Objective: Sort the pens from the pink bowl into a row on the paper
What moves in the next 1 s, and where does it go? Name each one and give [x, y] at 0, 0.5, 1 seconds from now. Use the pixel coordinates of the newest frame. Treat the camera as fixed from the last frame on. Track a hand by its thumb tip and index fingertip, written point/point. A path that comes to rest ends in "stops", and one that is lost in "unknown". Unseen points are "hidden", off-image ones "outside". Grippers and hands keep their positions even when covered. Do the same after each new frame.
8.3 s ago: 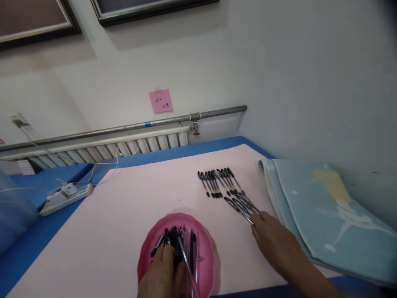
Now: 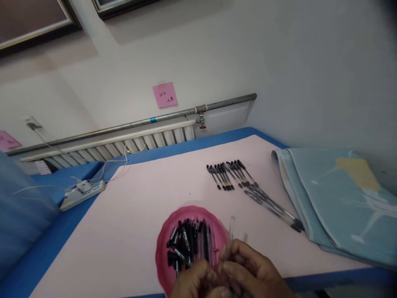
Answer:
clear pen with black cap: [230, 247] [208, 247] [263, 203]
right hand: [220, 261]/[226, 268] [211, 256]/[204, 239] [268, 218]/[260, 220]

